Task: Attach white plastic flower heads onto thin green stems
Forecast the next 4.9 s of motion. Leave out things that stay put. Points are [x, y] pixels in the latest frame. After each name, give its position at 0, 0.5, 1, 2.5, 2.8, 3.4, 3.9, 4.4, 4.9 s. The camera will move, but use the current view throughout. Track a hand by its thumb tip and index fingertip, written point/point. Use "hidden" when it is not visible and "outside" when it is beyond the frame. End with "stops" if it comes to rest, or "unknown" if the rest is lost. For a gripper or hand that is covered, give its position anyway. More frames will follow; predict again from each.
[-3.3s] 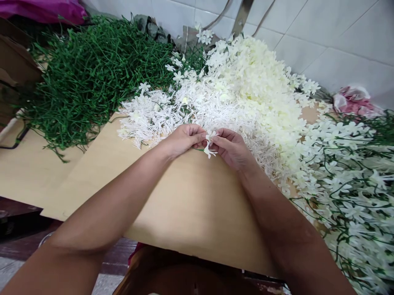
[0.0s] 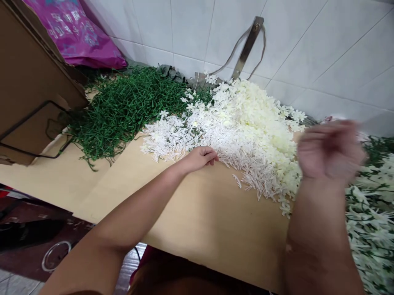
white flower with yellow center: [195, 129] [194, 124] [214, 142] [213, 145] [216, 147] [214, 148] [216, 150] [218, 150] [209, 152]
left hand: [217, 155]/[218, 163] [217, 158]/[216, 165] [212, 143]/[211, 140] [214, 149]/[211, 151] [221, 146]/[210, 155] [213, 147]/[206, 155] [223, 148]/[208, 159] [226, 147]/[213, 160] [201, 140]/[215, 144]
right hand: [338, 123]/[352, 130] [196, 127]/[194, 124] [213, 144]/[216, 148] [207, 147]/[217, 158] [213, 147]/[218, 158] [217, 148]/[217, 159] [220, 144]/[219, 159] [221, 143]/[218, 157] [205, 145]/[202, 149]

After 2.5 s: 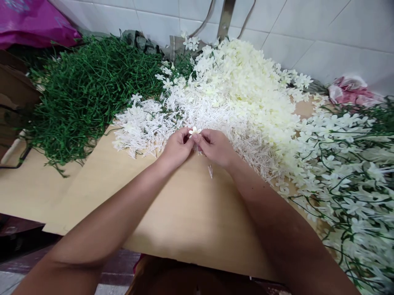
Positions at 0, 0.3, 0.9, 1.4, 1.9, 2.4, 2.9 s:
white flower with yellow center: [195, 132] [196, 134] [195, 135] [196, 138] [197, 138] [192, 140] hidden
left hand: [198, 136]/[196, 138] [203, 132]/[192, 144] [196, 133]/[188, 145] [201, 136]/[190, 149] [204, 134]/[193, 151] [179, 127]/[195, 131] [196, 132]/[208, 130]
right hand: [188, 135]/[202, 146] [194, 134]/[202, 146] [195, 135]/[202, 148] [197, 130]/[203, 148] [199, 129]/[201, 146] [185, 132]/[183, 138] [177, 122]/[168, 110]

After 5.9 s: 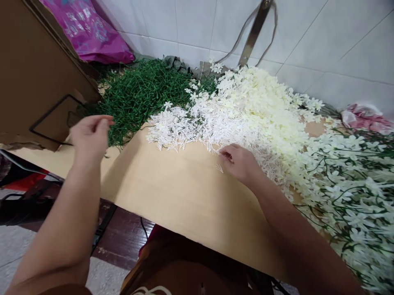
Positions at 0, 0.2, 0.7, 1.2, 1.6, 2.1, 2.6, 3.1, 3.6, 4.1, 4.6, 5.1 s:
white plastic stamen: hidden hidden hidden hidden hidden hidden hidden hidden hidden [254, 156] [243, 148] [238, 153]
small white petal piece: hidden hidden hidden hidden hidden hidden hidden hidden hidden [217, 114] [231, 146] [231, 149]
bunch of cream petals: hidden hidden hidden hidden hidden [234, 89] [238, 91] [245, 114] [239, 126] [235, 123] stops
left hand: [122, 121]/[131, 121] [179, 135]/[180, 135] [190, 113]/[189, 111] [190, 99]/[189, 101] [204, 105]/[204, 106] [207, 103]/[206, 99] [247, 100]/[242, 76] [245, 126]/[251, 112] [235, 127]/[238, 116] [217, 115]/[217, 118] [234, 146]/[228, 142] [228, 150]/[227, 148]
right hand: [219, 156]/[219, 158] [214, 168]/[217, 169] [223, 178]/[225, 176] [233, 167]/[234, 171] [231, 161]/[233, 163] [228, 159]/[230, 161] [228, 157]/[231, 159] [228, 157]/[233, 158] [237, 162]/[242, 162] [251, 155]/[254, 158] [244, 147]/[246, 150] [237, 154]/[237, 157]

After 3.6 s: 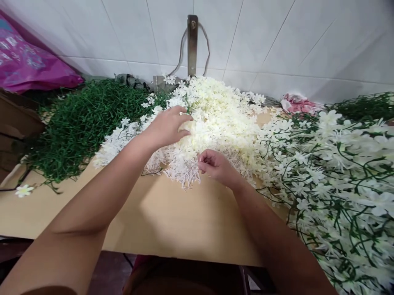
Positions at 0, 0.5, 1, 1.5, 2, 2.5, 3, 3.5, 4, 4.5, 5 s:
white plastic stamen: hidden [207, 157] [194, 153] [191, 158] [193, 158] [195, 158] [194, 157] [193, 159] [192, 158] [194, 157] [190, 160]
small white petal piece: hidden [168, 125] [186, 152] [188, 155] [188, 155] [189, 155] [189, 156] stops
bunch of cream petals: [194, 131] [183, 130] stops
left hand: [190, 133]/[193, 122] [168, 126]/[170, 128] [187, 152]/[183, 149] [186, 157]/[185, 155] [191, 154]/[186, 164] [189, 156]/[184, 168] [186, 160]/[181, 170] [186, 160]/[187, 159] [186, 156]/[180, 165] [189, 158]/[184, 158] [185, 158]/[190, 153]
right hand: [195, 166]/[201, 165] [202, 157]/[210, 159] [192, 152]/[199, 153] [191, 159]/[191, 162] [191, 159]/[194, 160] [192, 158]/[195, 161] [192, 160]/[193, 162] [191, 161]/[193, 162] [191, 160]/[193, 162] [193, 160]/[196, 160] [189, 163]/[190, 165]

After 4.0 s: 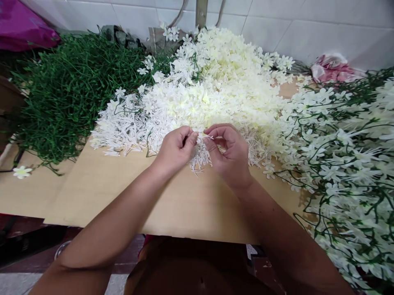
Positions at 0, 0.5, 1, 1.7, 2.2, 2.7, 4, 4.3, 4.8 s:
white plastic stamen: [207, 137] [209, 135] [203, 139] [209, 138] [208, 140] [209, 140] [200, 149] stops
small white petal piece: [200, 135] [201, 137] [198, 136] [201, 135] [202, 139] [204, 138] [203, 144] [205, 144] [206, 142]
thin forked green stem: hidden hidden hidden hidden hidden hidden hidden [119, 102] [178, 151]
left hand: [197, 134]/[190, 145] [200, 137]/[195, 137] [195, 137]/[201, 130] [196, 142]/[202, 128] [192, 142]/[203, 126] [200, 139]/[199, 138] [141, 114]/[141, 108] [120, 99]/[126, 103] [194, 139]/[190, 153]

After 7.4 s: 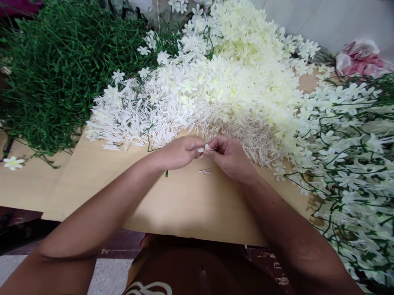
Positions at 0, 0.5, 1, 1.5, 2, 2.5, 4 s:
white plastic stamen: [209, 149] [207, 149] [210, 152] [209, 153] [246, 131] [161, 152] [216, 181]
small white petal piece: [205, 148] [205, 147] [210, 147] [208, 150] [245, 130] [158, 152] [213, 179]
thin forked green stem: [185, 156] [185, 157] [187, 157] [188, 158] [204, 131] [154, 123] [185, 166]
left hand: [204, 153]/[195, 158] [204, 152]/[197, 157] [211, 148]/[200, 157] [207, 151]/[201, 158] [199, 145]/[203, 144] [166, 101]/[157, 115] [183, 108]/[186, 106]
right hand: [197, 154]/[209, 152] [199, 154]/[210, 150] [206, 150]/[212, 149] [201, 154]/[212, 150] [238, 129]/[246, 131] [199, 191]/[197, 184] [221, 131]/[230, 134]

